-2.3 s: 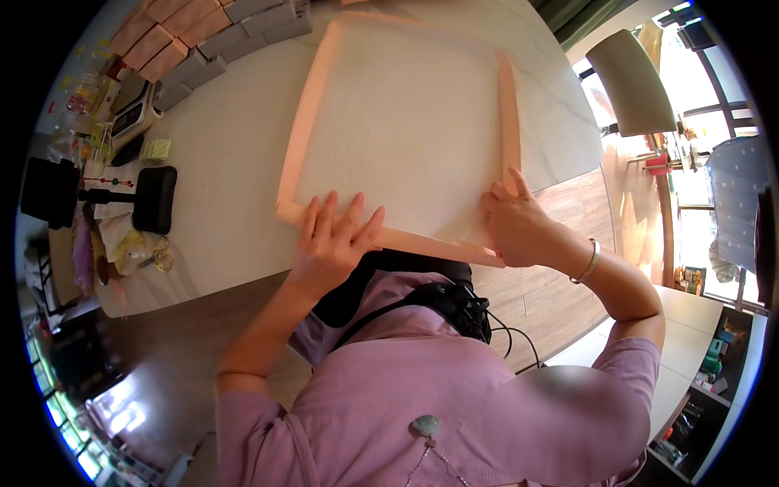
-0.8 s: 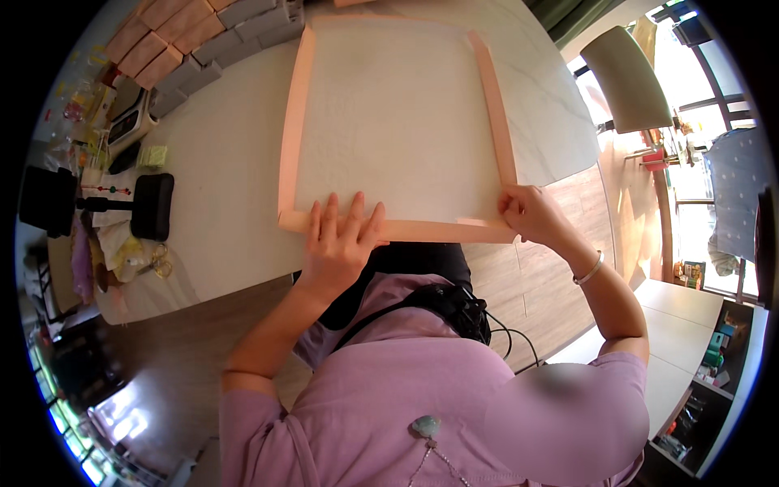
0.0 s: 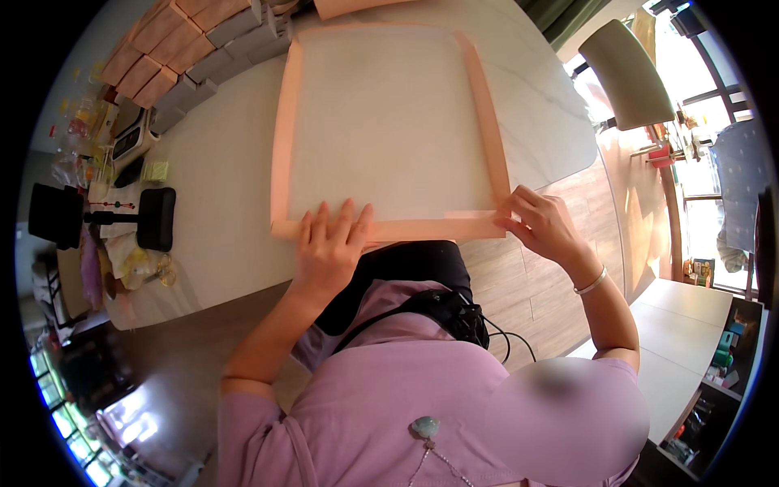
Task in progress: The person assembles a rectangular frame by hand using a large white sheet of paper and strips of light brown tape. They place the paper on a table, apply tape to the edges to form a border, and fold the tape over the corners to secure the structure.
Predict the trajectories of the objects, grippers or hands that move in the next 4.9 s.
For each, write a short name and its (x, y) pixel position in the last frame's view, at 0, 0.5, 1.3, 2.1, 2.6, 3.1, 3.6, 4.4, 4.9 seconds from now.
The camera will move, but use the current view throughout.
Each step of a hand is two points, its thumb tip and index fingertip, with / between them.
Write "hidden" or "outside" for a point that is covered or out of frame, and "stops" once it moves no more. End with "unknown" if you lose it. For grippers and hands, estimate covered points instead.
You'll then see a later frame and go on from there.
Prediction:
large white paper sheet with peach folded borders: (387, 127) (385, 125) (386, 123) (390, 120) (391, 122) (395, 121) (410, 116) (418, 123) (405, 126)
left hand: (371, 240)/(366, 206) (373, 234)/(364, 203) (371, 234)/(357, 207) (386, 232)/(391, 222) (432, 223)/(432, 218) (438, 230)/(429, 228) (392, 225)/(378, 223) (349, 232)/(344, 221) (326, 225)/(322, 216)
right hand: (500, 218)/(505, 209) (491, 225)/(491, 207) (483, 217)/(495, 218) (472, 235)/(461, 222) (467, 213)/(470, 217) (461, 231)/(464, 225) (490, 222)/(489, 219) (416, 232)/(423, 231) (374, 246)/(373, 243)

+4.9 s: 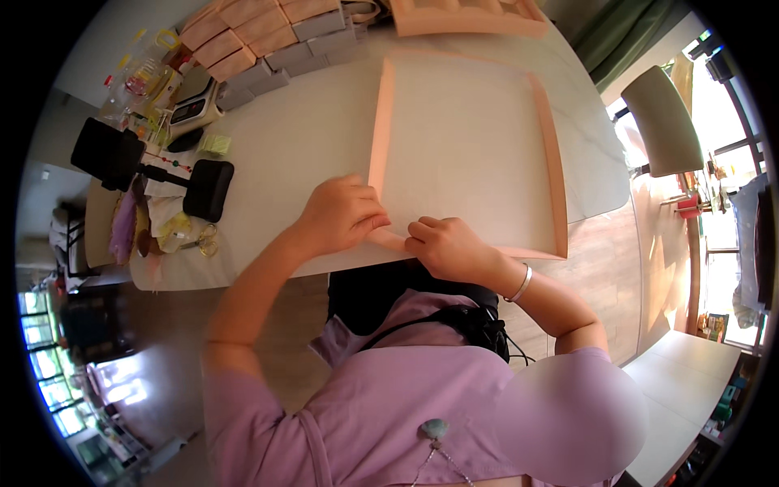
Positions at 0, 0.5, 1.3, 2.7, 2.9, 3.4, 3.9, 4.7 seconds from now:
large white paper sheet with peach folded borders: (466, 147) (459, 151) (431, 144) (423, 142) (425, 144) (411, 148) (413, 148) (403, 150)
left hand: (382, 225)/(378, 216) (371, 238)/(362, 237) (363, 257)/(369, 252) (355, 280)/(365, 248) (360, 278)/(370, 254) (357, 282)/(361, 264) (349, 271)/(350, 259) (345, 276)/(339, 273)
right hand: (421, 253)/(420, 250) (411, 253)/(395, 241) (390, 260)/(380, 254) (393, 263)/(371, 258) (392, 264)/(370, 260) (380, 273)/(371, 268) (379, 272)/(374, 267) (376, 278)/(368, 273)

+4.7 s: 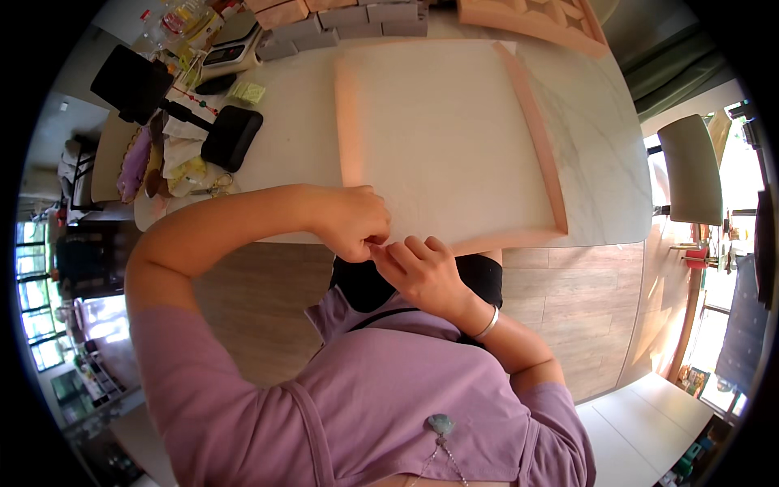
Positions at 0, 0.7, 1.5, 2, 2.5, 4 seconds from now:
large white paper sheet with peach folded borders: (446, 135) (449, 138) (428, 138) (438, 138) (435, 135) (427, 134)
left hand: (360, 252)/(354, 248) (355, 261)/(360, 252) (357, 252)/(354, 258) (372, 263)/(362, 252) (350, 276)/(355, 255) (362, 263)/(361, 252)
right hand: (392, 260)/(385, 253) (399, 264)/(381, 250) (392, 271)/(381, 262) (390, 266)/(383, 260) (391, 267)/(382, 257) (386, 276)/(387, 261)

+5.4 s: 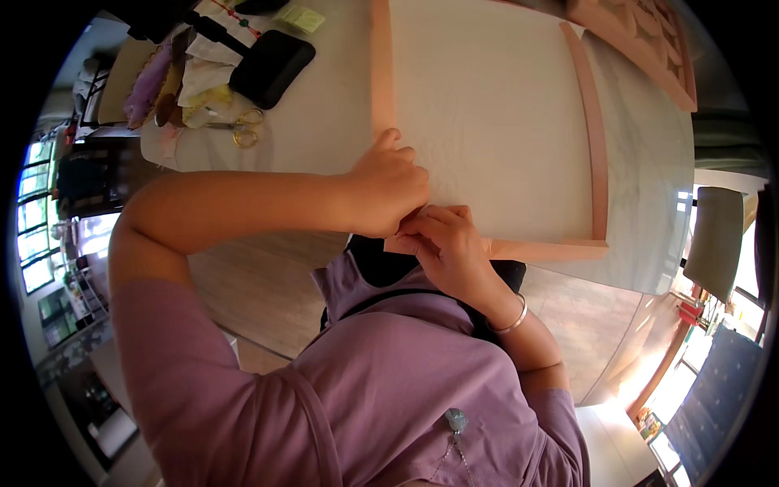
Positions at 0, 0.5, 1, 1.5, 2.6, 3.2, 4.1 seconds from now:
large white paper sheet with peach folded borders: (493, 121) (487, 117) (476, 109) (472, 117) (464, 118) (458, 117) (457, 114)
left hand: (394, 219)/(390, 215) (386, 243)/(395, 230) (394, 241)/(392, 235) (381, 249)/(385, 225) (375, 229)/(364, 222) (366, 249)/(361, 240) (375, 242)/(369, 236)
right hand: (404, 237)/(403, 235) (410, 231)/(411, 232) (407, 244)/(405, 243) (407, 262)/(400, 252) (384, 255)/(382, 245) (389, 254)/(384, 247) (401, 260)/(392, 257)

